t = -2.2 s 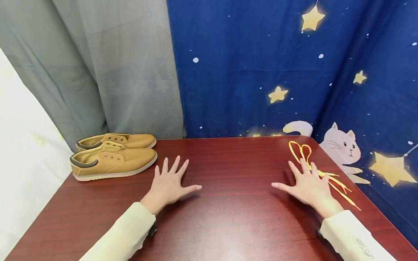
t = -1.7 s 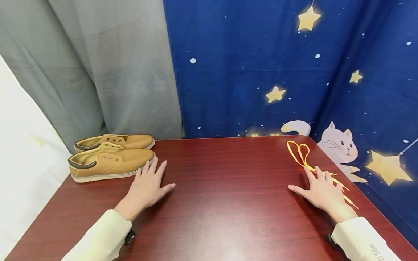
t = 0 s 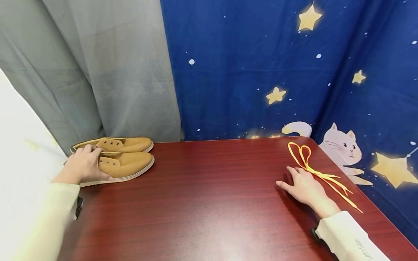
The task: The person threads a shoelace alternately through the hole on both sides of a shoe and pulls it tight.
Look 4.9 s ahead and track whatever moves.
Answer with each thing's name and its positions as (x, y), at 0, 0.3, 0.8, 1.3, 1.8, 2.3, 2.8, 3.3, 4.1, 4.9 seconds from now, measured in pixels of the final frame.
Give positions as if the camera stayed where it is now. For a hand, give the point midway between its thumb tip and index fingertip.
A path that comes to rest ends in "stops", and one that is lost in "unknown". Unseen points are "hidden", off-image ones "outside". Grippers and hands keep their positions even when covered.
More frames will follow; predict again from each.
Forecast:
tan leather shoe: (112, 167) (112, 168) (112, 169) (141, 170) (183, 171) (203, 176) (224, 188) (228, 191) (236, 190) (235, 190)
yellow shoelace: (315, 172) (315, 172) (315, 172) (315, 172) (315, 172) (315, 172) (315, 172) (315, 172) (315, 172) (309, 164)
left hand: (103, 165) (100, 169) (106, 168) (137, 166) (178, 167) (201, 170) (220, 182) (228, 181) (236, 191) (236, 191)
right hand: (279, 176) (265, 172) (237, 167) (219, 169) (209, 168) (217, 177) (239, 189) (241, 192) (255, 178) (302, 168)

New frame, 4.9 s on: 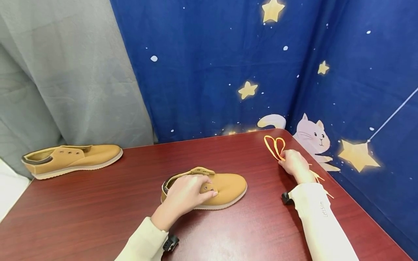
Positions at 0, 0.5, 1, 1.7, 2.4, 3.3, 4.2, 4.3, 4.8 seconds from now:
yellow shoelace: (282, 157) (283, 157) (285, 155) (253, 163) (236, 171) (246, 161) (246, 161) (246, 161) (247, 166)
right hand: (277, 161) (284, 156) (284, 148) (244, 150) (228, 172) (242, 187) (235, 197) (234, 197) (224, 196)

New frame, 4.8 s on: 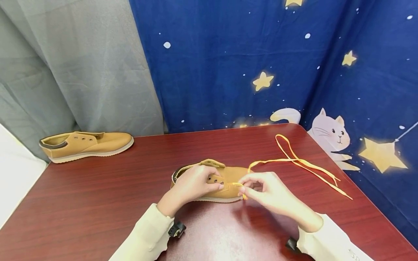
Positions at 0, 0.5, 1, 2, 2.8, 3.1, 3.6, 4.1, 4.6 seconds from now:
yellow shoelace: (262, 162) (269, 197) (268, 197) (268, 198) (263, 205) (264, 206) (226, 189) (220, 163) (204, 183)
left hand: (218, 184) (217, 184) (214, 187) (217, 190) (219, 179) (221, 177) (211, 121) (194, 67) (221, 141)
right hand: (235, 191) (221, 205) (220, 206) (216, 203) (223, 190) (223, 190) (225, 192) (225, 192) (227, 180)

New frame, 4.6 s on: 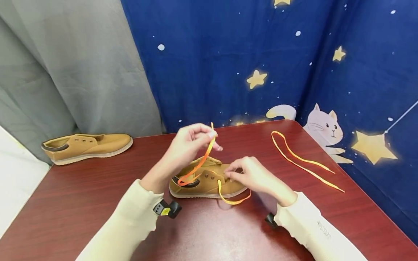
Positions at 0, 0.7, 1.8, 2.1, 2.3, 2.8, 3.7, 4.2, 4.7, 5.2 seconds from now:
yellow shoelace: (198, 176) (215, 182) (214, 183) (214, 183) (214, 183) (216, 181) (214, 181) (214, 179) (213, 166) (213, 164)
left hand: (213, 137) (218, 167) (214, 170) (213, 170) (213, 170) (213, 167) (201, 162) stops
right hand: (222, 174) (219, 158) (215, 161) (215, 161) (215, 162) (214, 161) (211, 149) (212, 155) (218, 118) (235, 95)

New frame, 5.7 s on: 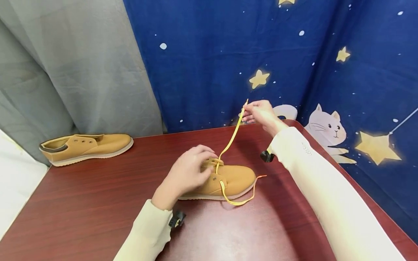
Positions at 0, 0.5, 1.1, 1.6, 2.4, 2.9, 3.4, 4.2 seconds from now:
yellow shoelace: (218, 165) (219, 164) (218, 168) (220, 170) (220, 170) (217, 173) stops
left hand: (213, 166) (220, 193) (220, 196) (216, 202) (214, 214) (212, 223) (216, 203) (205, 163)
right hand: (240, 108) (233, 128) (228, 150) (225, 157) (221, 150) (220, 148) (217, 143) (216, 143)

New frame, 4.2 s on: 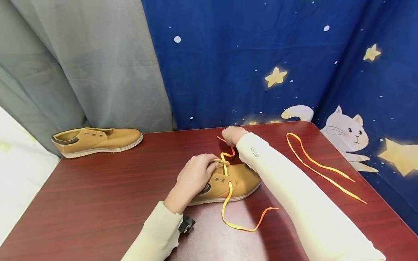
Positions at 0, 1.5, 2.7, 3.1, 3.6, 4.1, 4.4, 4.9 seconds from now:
yellow shoelace: (227, 173) (227, 180) (227, 186) (228, 185) (227, 180) (226, 179) (223, 176) (227, 180)
left hand: (216, 164) (214, 179) (215, 182) (210, 174) (210, 182) (215, 184) (208, 177) (211, 166)
right hand: (226, 142) (221, 146) (221, 181) (220, 186) (225, 189) (218, 188) (215, 195) (228, 184)

